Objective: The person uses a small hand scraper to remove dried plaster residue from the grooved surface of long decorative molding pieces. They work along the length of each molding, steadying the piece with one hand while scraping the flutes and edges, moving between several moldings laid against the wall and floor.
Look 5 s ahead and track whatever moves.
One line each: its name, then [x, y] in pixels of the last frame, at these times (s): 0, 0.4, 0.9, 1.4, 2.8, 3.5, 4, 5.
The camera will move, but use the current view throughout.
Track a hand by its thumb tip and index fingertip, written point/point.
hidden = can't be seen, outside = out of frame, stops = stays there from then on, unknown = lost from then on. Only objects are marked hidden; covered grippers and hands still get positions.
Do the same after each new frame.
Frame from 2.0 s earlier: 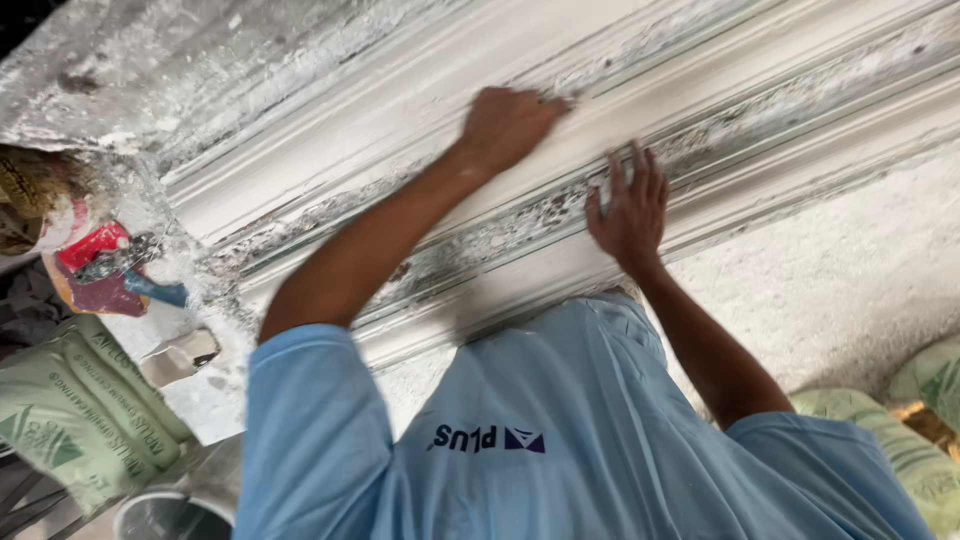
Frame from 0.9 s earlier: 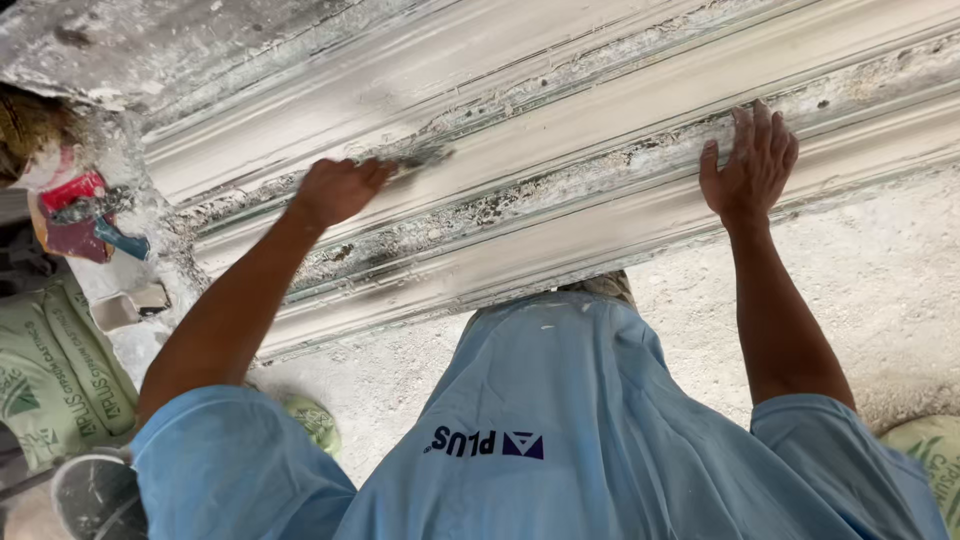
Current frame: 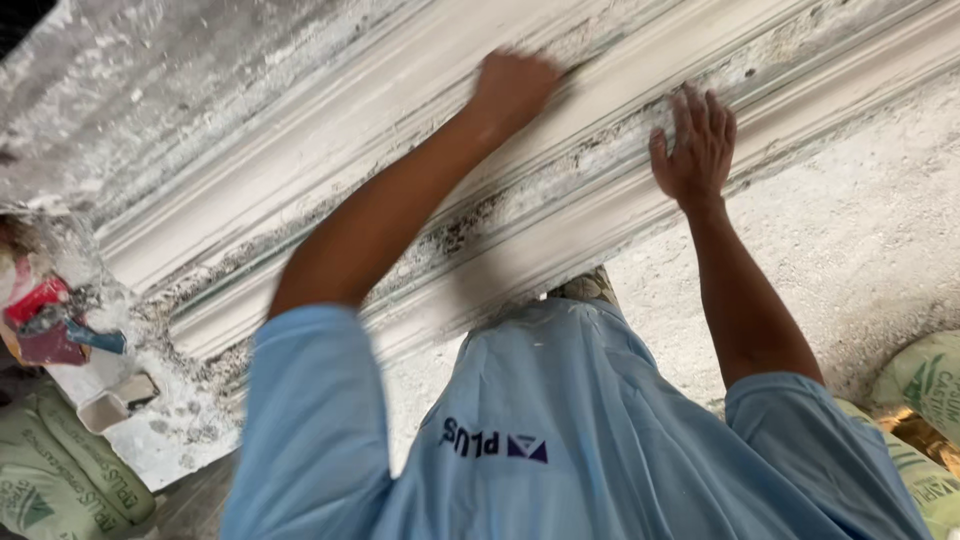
small hand scraper with purple handle: [562, 75] [554, 62] [546, 85] outside outside outside outside outside
left hand: [547, 79]/[547, 85] [558, 75]/[536, 88] [516, 121]/[538, 87] outside outside outside outside outside
right hand: [658, 126]/[673, 90] [646, 130]/[663, 98] [841, 8]/outside [867, 9]/outside outside outside outside outside

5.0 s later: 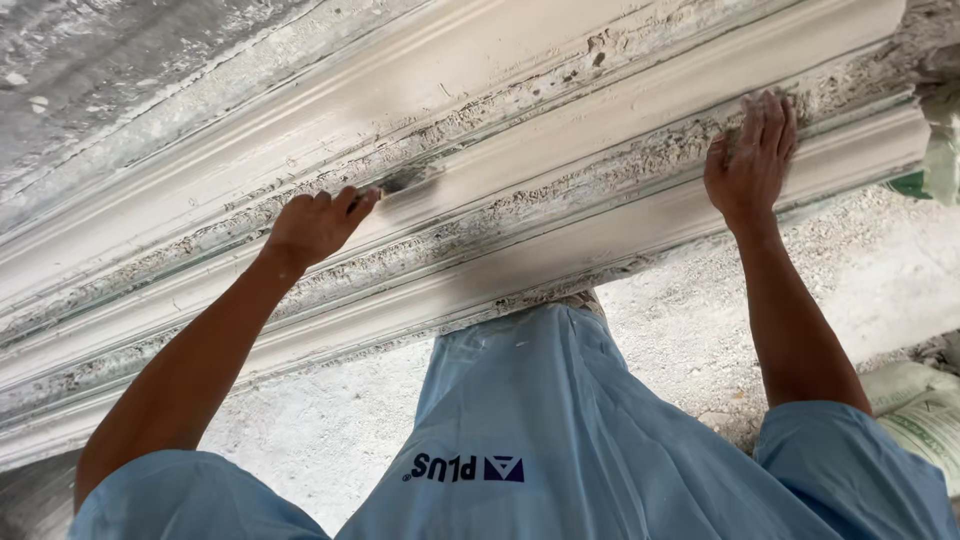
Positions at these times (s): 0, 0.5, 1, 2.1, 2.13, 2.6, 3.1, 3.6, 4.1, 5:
small hand scraper with purple handle: [381, 187] [476, 141] [590, 100] [588, 80] [599, 79] [673, 53] outside [792, 13] outside [591, 300]
left hand: [353, 210]/[377, 186] [445, 167]/[467, 145] [554, 123]/[563, 105] [574, 101]/[567, 89] [575, 101]/[570, 87] [651, 74]/[648, 64] outside [759, 34]/[762, 28] outside [572, 313]/[579, 289]
right hand: [717, 127]/[743, 95] [716, 136]/[735, 101] [720, 135]/[737, 98] [714, 138]/[732, 104] [714, 138]/[733, 104] [713, 141]/[733, 108] [703, 147]/[726, 110] [683, 151]/[711, 113] [694, 130]/[722, 94] [599, 360]/[612, 348]

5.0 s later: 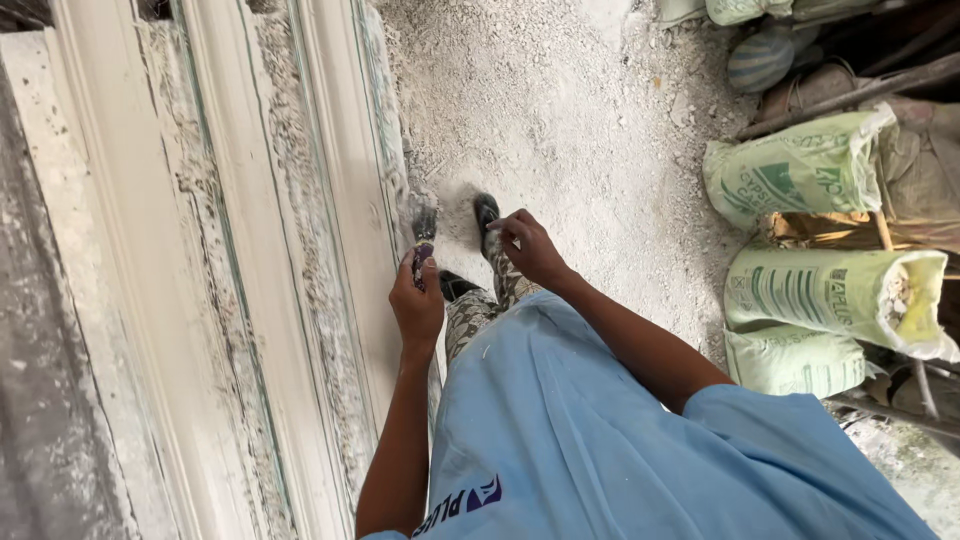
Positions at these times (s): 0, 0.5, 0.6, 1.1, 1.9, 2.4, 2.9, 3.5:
small hand scraper with purple handle: [423, 240] [505, 377] [520, 417] outside outside outside outside outside
left hand: [428, 261]/[415, 248] [513, 401]/[502, 385] [533, 437]/[519, 430] outside outside outside outside outside
right hand: [504, 240]/[491, 226] [556, 370]/[550, 356] [562, 400]/[560, 394] outside outside outside outside outside

